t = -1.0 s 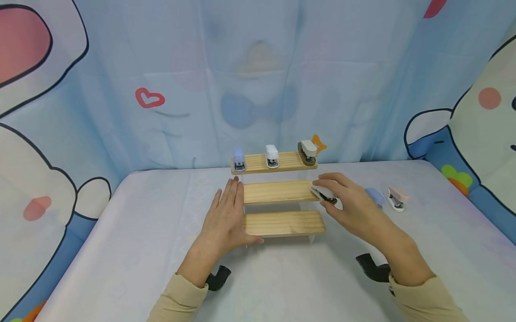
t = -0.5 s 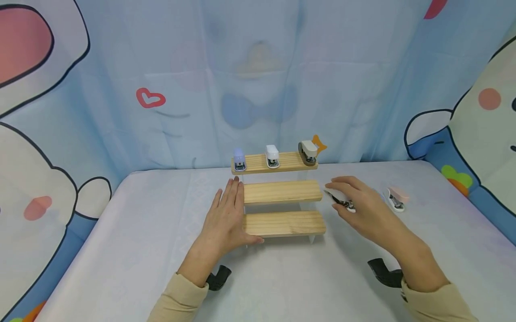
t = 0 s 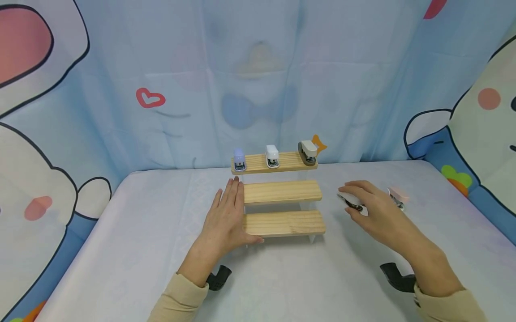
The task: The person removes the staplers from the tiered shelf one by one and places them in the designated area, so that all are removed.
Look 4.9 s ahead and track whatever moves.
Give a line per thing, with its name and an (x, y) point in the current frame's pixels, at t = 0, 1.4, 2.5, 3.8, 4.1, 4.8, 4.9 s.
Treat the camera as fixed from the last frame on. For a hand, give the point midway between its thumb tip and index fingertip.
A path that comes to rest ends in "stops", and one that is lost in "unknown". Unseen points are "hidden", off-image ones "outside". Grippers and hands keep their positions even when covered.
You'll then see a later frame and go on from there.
white mini stapler: (351, 202) (362, 221) (360, 226) stops
right hand: (353, 199) (365, 218) (366, 222) (338, 170) (329, 162) (314, 154) (313, 153)

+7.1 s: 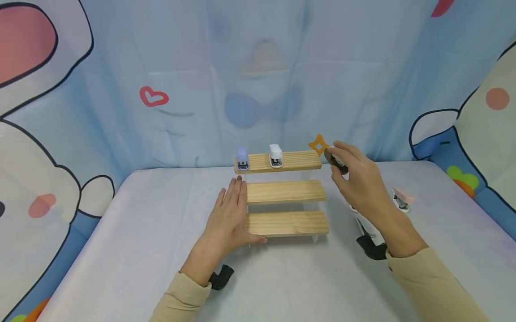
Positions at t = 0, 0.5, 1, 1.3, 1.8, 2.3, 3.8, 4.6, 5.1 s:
olive and cream stapler: (336, 161) (354, 171) (366, 177) (369, 180) (383, 190) (387, 200) (392, 226) stops
right hand: (342, 159) (359, 170) (372, 176) (375, 180) (388, 189) (392, 199) (398, 222) (396, 215) (390, 200)

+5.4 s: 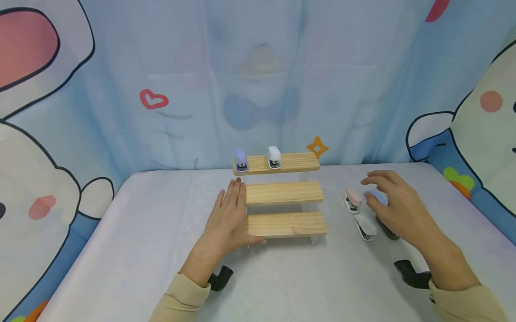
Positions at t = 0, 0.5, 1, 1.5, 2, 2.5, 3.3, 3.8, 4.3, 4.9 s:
right hand: (375, 191) (353, 178) (328, 168) (306, 162) (285, 157) (276, 159) (280, 160) stops

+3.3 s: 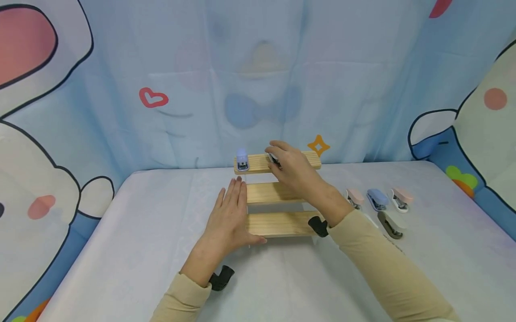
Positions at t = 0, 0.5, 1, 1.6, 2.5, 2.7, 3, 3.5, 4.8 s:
white mini stapler: (274, 160) (274, 159) (274, 160) (276, 160) (293, 157) (295, 157) (306, 160) (322, 163) (368, 179)
right hand: (281, 158) (281, 159) (281, 158) (282, 158) (296, 157) (299, 158) (311, 159) (327, 161) (370, 178)

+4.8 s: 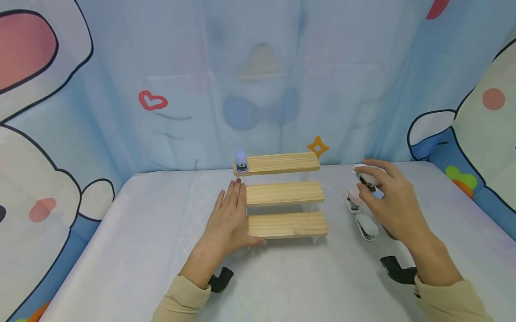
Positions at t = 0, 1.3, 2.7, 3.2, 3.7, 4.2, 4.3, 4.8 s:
white mini stapler: (367, 180) (413, 193) (417, 223) stops
right hand: (369, 178) (418, 187) (418, 217) (422, 217) (421, 214) (411, 197) (402, 192) (372, 181)

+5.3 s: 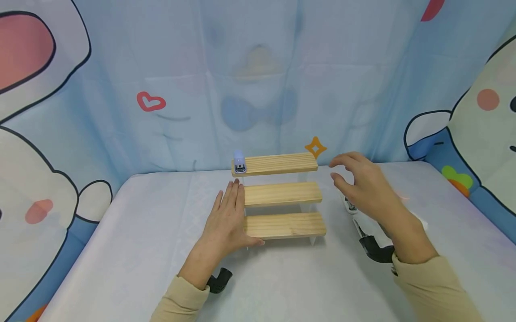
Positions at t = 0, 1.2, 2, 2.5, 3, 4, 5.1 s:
lavender mini stapler: (239, 162) (239, 162) (239, 162) (240, 162) (244, 163) (255, 165) (290, 168)
right hand: (343, 171) (291, 168) (270, 163) (254, 158) (252, 163) (264, 164) (297, 167)

